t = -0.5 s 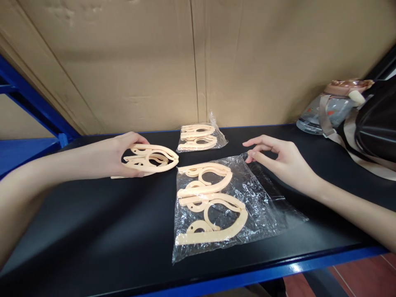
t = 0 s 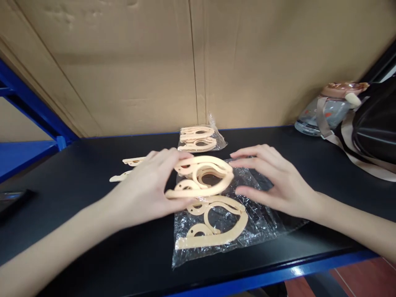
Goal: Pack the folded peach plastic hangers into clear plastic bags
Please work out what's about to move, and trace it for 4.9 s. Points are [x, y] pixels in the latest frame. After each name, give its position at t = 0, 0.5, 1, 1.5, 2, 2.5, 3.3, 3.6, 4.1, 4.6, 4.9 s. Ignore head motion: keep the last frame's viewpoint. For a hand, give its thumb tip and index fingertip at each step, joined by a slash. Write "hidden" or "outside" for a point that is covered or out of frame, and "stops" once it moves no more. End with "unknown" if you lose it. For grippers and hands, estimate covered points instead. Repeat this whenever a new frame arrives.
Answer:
folded peach plastic hanger: [202, 177] [224, 210] [259, 159] [279, 178] [255, 200] [249, 204] [219, 213] [214, 212] [210, 211] stops
clear plastic bag: [228, 210] [228, 210] [228, 210] [226, 201] [226, 203] [226, 202] [224, 202] [224, 201] [220, 200] stops
left hand: [197, 198]/[194, 161] [225, 229]/[219, 189] [198, 202]/[212, 187] [197, 191]/[208, 175] [197, 255]/[218, 182] [197, 256]/[215, 179] [200, 250]/[212, 179] [202, 246]/[211, 179] [187, 191]/[207, 171] [155, 224]/[148, 238] [166, 224]/[157, 236]
right hand: [238, 191]/[231, 169] [230, 226]/[215, 188] [258, 174]/[246, 137] [277, 184]/[264, 159] [270, 215]/[241, 176] [280, 212]/[243, 164] [254, 218]/[224, 173] [247, 218]/[220, 177] [242, 222]/[219, 180] [241, 219]/[220, 179] [242, 217]/[220, 181]

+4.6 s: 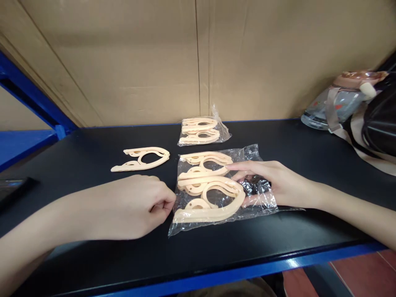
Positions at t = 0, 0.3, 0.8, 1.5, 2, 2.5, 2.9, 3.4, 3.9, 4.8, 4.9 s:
folded peach plastic hanger: [142, 159] [142, 159] [142, 159] [142, 157] [160, 138] [230, 188] [227, 188] [278, 137] [282, 165] [236, 174] [230, 174]
left hand: [157, 213]/[151, 226] [168, 213]/[159, 224] [153, 172]/[139, 172] [145, 157]/[140, 145] [157, 148]/[153, 120] [216, 205]/[229, 149] [220, 207]/[229, 158] [177, 163]/[186, 151] [191, 186]/[197, 157] [192, 203]/[201, 159] [193, 203]/[200, 158]
right hand: [245, 210]/[224, 170] [245, 208]/[223, 172] [251, 201]/[226, 161] [253, 166]/[240, 153] [254, 161]/[244, 146] [237, 222]/[223, 166] [235, 213]/[218, 163] [274, 151]/[271, 107] [287, 177]/[263, 140] [263, 189]/[242, 141] [256, 189]/[238, 141]

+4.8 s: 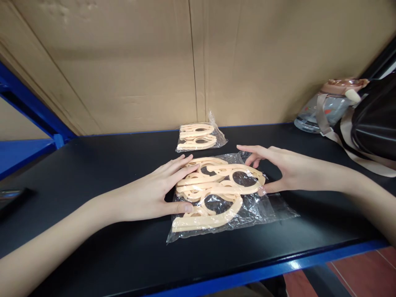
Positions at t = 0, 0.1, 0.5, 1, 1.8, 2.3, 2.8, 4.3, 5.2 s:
folded peach plastic hanger: [233, 179] [227, 179] [219, 179] [210, 182] [209, 181] [209, 181] [209, 180] hidden hidden
clear plastic bag: [223, 196] [223, 197] hidden hidden [223, 197] [225, 197] [219, 194] [207, 226] [207, 108]
bunch of folded peach hangers: [206, 191] [206, 191] [206, 191] [206, 191] [206, 191] [206, 191] [208, 189] [204, 228] [206, 108]
right hand: [260, 193]/[238, 147] [253, 193]/[234, 147] [251, 186]/[234, 145] [238, 191]/[226, 152] [244, 174]/[236, 171] [252, 161]/[245, 147] [246, 158]/[232, 138] [247, 283]/[212, 215] [224, 96]/[227, 101]

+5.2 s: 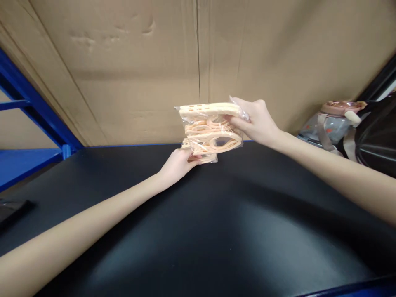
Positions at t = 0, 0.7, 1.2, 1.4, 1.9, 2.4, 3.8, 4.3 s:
clear plastic bag: [212, 127] [199, 142] [201, 144] [199, 144] stops
bunch of folded peach hangers: [211, 127] [199, 142] [201, 144] [198, 144] stops
left hand: [201, 159]/[202, 158] [204, 160]/[205, 165] [209, 164]/[209, 144] [209, 167]/[212, 148] [210, 173]/[219, 154] [221, 196]/[217, 167] [208, 204]/[207, 180] [181, 137]/[176, 138]
right hand: [228, 117]/[231, 121] [208, 153]/[203, 142] [208, 147]/[197, 142] [210, 136]/[203, 133] [206, 138]/[200, 135] [218, 149]/[213, 152] [226, 192]/[216, 177] [205, 147]/[213, 135]

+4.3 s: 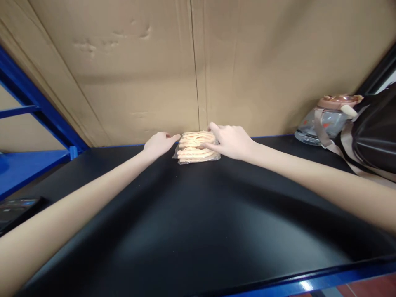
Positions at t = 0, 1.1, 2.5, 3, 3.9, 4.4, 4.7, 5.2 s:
clear plastic bag: [197, 144] [206, 166] [258, 136] [283, 139] [291, 146] stops
clear plastic bag: [199, 158] [199, 158] [199, 158] [205, 149] [199, 129] [211, 149] [147, 160] [198, 134]
bunch of folded peach hangers: [197, 144] [194, 168] [223, 213] stops
bunch of folded peach hangers: [197, 158] [197, 158] [197, 158] [201, 149] [197, 131] [210, 149] [220, 168] [219, 190]
folded peach plastic hanger: hidden hidden hidden hidden hidden [209, 129] [220, 144] [211, 154]
left hand: [180, 136]/[175, 137] [184, 159]/[183, 149] [202, 127]/[192, 128] [197, 143]/[195, 142] [181, 124]/[178, 122] [189, 136]/[180, 123] [125, 142]/[117, 127] [174, 126]/[161, 97]
right hand: [202, 144]/[211, 134] [242, 152]/[231, 153] [272, 129]/[277, 118] [287, 133]/[286, 129] [229, 138]/[221, 140] [222, 139]/[213, 134] [225, 156]/[217, 146] [251, 116]/[235, 136]

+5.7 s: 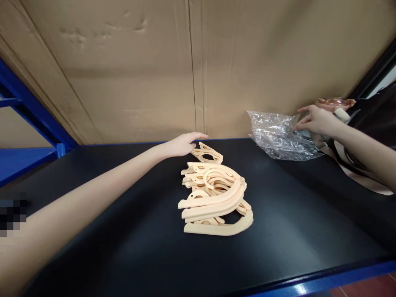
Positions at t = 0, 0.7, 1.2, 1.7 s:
clear plastic bag: [282, 135] [282, 146] [279, 144] [279, 144]
left hand: [199, 147]/[211, 140] [192, 149]/[205, 145] [199, 147]/[198, 144] [197, 138]/[194, 138]
right hand: [294, 125]/[296, 114] [253, 148]/[249, 143] [208, 151]/[208, 153] [204, 147]/[204, 148]

